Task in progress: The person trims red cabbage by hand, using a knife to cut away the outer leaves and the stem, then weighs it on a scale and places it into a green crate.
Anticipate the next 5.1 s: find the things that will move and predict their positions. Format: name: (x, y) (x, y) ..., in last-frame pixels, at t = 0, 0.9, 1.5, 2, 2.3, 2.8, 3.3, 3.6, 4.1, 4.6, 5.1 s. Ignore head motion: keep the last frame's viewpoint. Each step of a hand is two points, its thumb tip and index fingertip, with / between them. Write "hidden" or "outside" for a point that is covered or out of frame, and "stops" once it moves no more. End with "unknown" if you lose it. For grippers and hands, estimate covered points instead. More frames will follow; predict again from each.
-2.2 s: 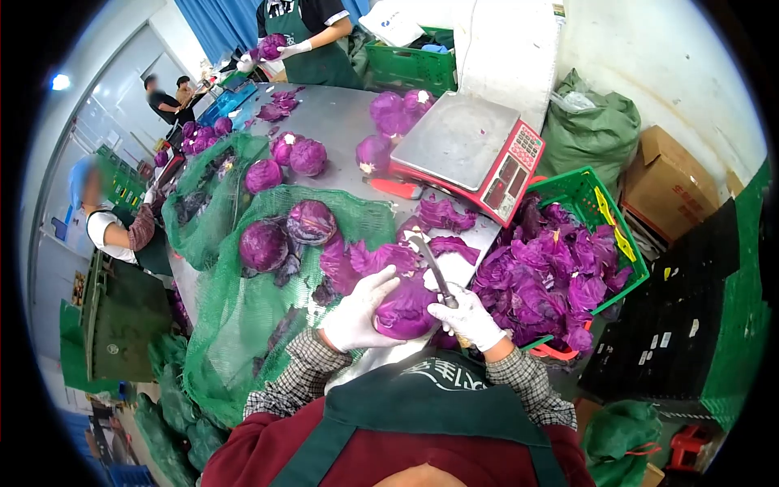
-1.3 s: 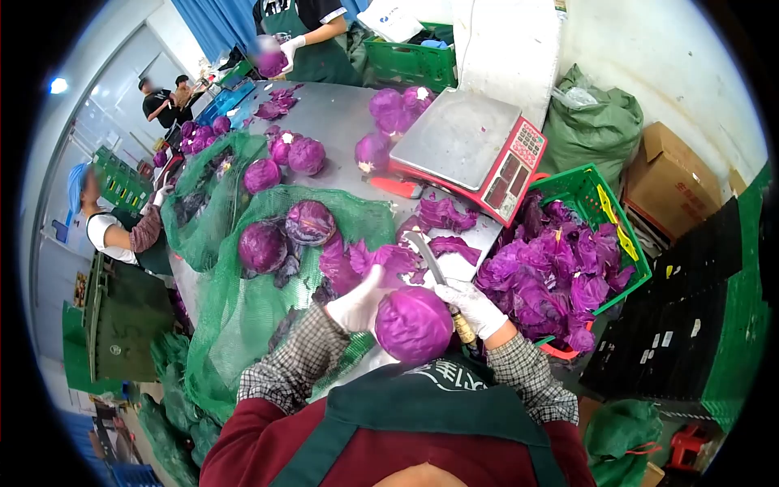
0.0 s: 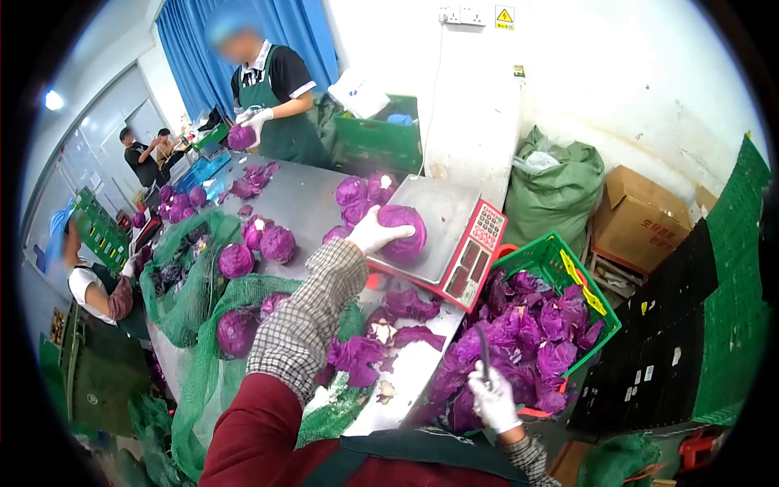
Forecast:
curved knife: (486, 363) (418, 391) (413, 369) (410, 366) (450, 376) (520, 332) (543, 324) (488, 339) (491, 350) (470, 369) (513, 346)
trimmed red cabbage: (399, 234) (395, 226) (395, 224) (380, 233) (350, 333) (365, 364) stops
large purple cabbage leaf: hidden hidden hidden hidden hidden (506, 336) (508, 333) (454, 359) (447, 386) (445, 384) (472, 358)
left hand: (405, 232)/(389, 213) (381, 206)/(358, 192) (404, 223)/(370, 196) (369, 223)/(365, 215) (329, 322)/(341, 312) (374, 385)/(345, 344) (380, 384)/(352, 341) (401, 365)/(404, 340) (433, 377)/(439, 360) (444, 388)/(439, 367) (437, 381)/(435, 373)
right hand: (470, 385)/(475, 368) (413, 406)/(410, 396) (410, 391)/(409, 380) (409, 393)/(409, 378) (448, 385)/(448, 375) (511, 347)/(516, 340) (536, 333)/(530, 336) (489, 350)/(480, 357) (475, 372)/(465, 366) (451, 396)/(457, 378) (486, 369)/(491, 366)

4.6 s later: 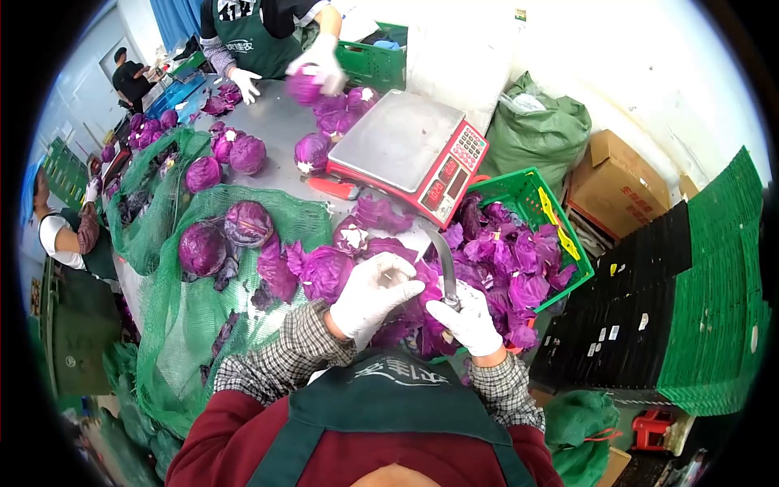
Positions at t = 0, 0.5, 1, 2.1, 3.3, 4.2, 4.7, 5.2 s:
curved knife: (448, 278) (494, 258) (474, 271) (424, 279) (421, 282) (415, 289) (395, 305) (385, 274)
trimmed red cabbage: (327, 274) (327, 274) (327, 274) (327, 274) (362, 128) (373, 119) stops
large purple cabbage leaf: (420, 292) (450, 267) (440, 293) hidden hidden hidden hidden hidden
left hand: (420, 295)/(415, 272) (413, 285)/(411, 275) (419, 298)/(423, 267) (296, 293)/(302, 312) (380, 159)/(348, 104) (370, 127)/(357, 80) (352, 121)/(328, 76) (385, 147)/(374, 92)
right hand: (426, 307)/(432, 288) (464, 280)/(469, 279) (457, 301)/(461, 299) (416, 294)/(409, 299) (412, 301)/(407, 306) (404, 309)/(402, 312) (390, 333)/(386, 329) (380, 305)/(378, 302)

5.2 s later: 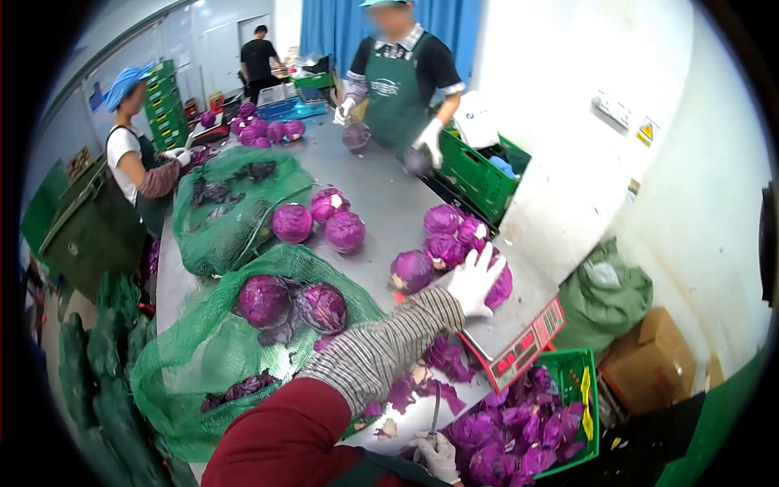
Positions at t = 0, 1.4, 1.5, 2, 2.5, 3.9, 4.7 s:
curved knife: (435, 420) hidden hidden hidden (438, 381) (433, 377) (419, 453)
trimmed red cabbage: (489, 281) (387, 195) (387, 195) (386, 193) (382, 198) stops
dark red cabbage: (264, 301) (264, 301) (264, 301) (264, 301) (264, 301) (297, 387) (391, 421)
left hand: (488, 313)/(502, 256) (397, 211)/(384, 175) (397, 212)/(384, 174) (402, 207)/(390, 177) (351, 305)/(336, 274) (251, 394)/(278, 375) (392, 455)/(383, 393)
right hand: (419, 443)/(417, 439) (426, 397)/(425, 399) (424, 397)/(428, 393) (420, 398)/(427, 391) (423, 398)/(427, 395) (412, 401)/(414, 394) (421, 469)/(423, 462)

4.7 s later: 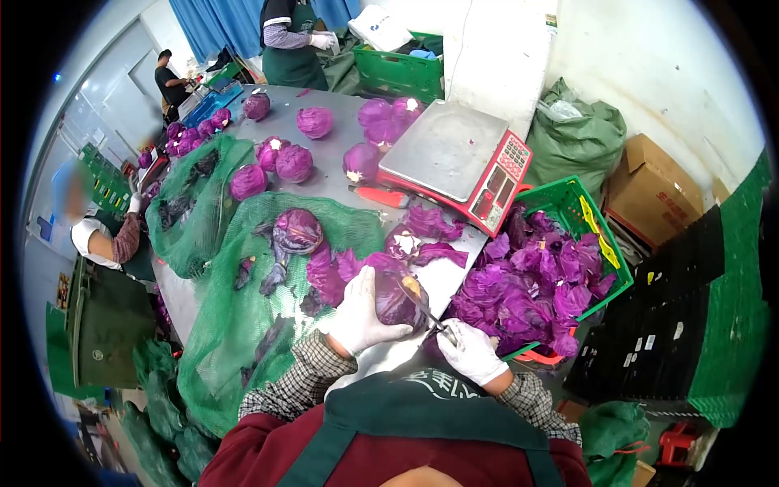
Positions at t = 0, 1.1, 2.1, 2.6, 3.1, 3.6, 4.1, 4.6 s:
curved knife: (433, 319) (432, 277) (406, 292) (412, 296) (419, 300) (414, 291) (411, 284) (408, 279)
dark red cabbage: (394, 300) (395, 304) (383, 322) (343, 322) (382, 310) (381, 318) (383, 319) (379, 324)
outer cabbage leaf: hidden hidden (402, 309) (438, 273) (447, 284) stops
left hand: (405, 330)/(369, 269) (401, 336)/(369, 276) (394, 344)/(362, 289) (350, 356)/(327, 315) (394, 344)/(353, 292) (393, 349)/(362, 290) (394, 348)/(356, 291) (389, 349)/(348, 302)
right hand: (442, 336)/(443, 329) (429, 305)/(435, 297) (400, 318)/(394, 292) (464, 268)/(469, 259) (404, 318)/(415, 278) (379, 341)/(387, 279) (420, 310)/(422, 287) (408, 292)/(413, 291)

